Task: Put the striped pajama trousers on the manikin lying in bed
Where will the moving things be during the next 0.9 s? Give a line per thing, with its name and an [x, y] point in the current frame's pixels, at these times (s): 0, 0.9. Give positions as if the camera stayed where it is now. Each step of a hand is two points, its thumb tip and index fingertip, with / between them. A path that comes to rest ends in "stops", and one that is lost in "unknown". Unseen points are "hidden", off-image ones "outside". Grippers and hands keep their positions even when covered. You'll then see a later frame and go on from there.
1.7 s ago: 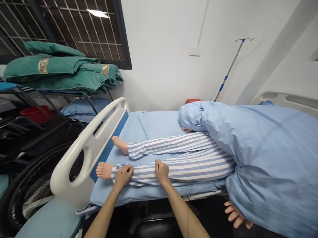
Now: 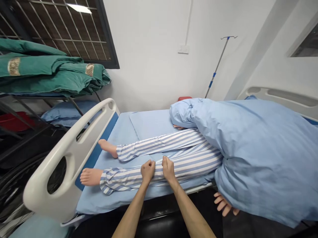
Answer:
left hand: [151, 160]/[149, 167] [184, 155]/[182, 161]
right hand: [165, 158]/[162, 166] [196, 153]/[193, 159]

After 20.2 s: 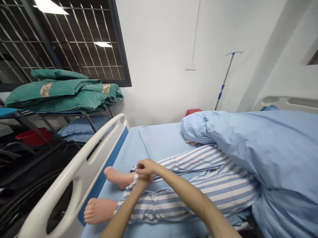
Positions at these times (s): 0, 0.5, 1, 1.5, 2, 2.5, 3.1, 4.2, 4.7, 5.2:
manikin leg in striped pajama trousers: [175, 165] [172, 158] [181, 140] [190, 128] [178, 145] [178, 148] [189, 131] [179, 145] [181, 141] [186, 132]

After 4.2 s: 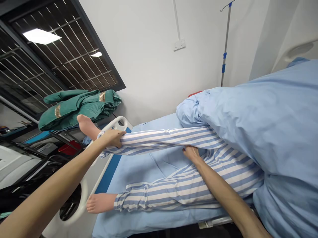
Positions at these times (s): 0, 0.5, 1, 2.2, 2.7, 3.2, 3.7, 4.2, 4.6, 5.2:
manikin leg in striped pajama trousers: [161, 139] [166, 134] [175, 123] [169, 150] [167, 151] [159, 157] stops
manikin leg in striped pajama trousers: [174, 190] [174, 190] [174, 190] [174, 190] [174, 190] [176, 194] [171, 189] [172, 183] [186, 178] [190, 176]
left hand: [119, 146]/[124, 137] [133, 157]/[134, 148] [162, 155]/[157, 152] [137, 163]/[139, 157] [140, 164]/[140, 158] [131, 210]/[137, 192] [121, 198]/[129, 188] [120, 195]/[125, 183] [140, 203]/[142, 189] [146, 201]/[147, 183]
right hand: [184, 149]/[184, 145] [184, 146]/[185, 144] [186, 143]/[188, 136] [187, 164]/[186, 157] [188, 164]/[188, 157] [185, 165]/[184, 160] [181, 232]/[184, 223] [202, 201]/[197, 195] [244, 200]/[222, 179] [246, 190]/[226, 183]

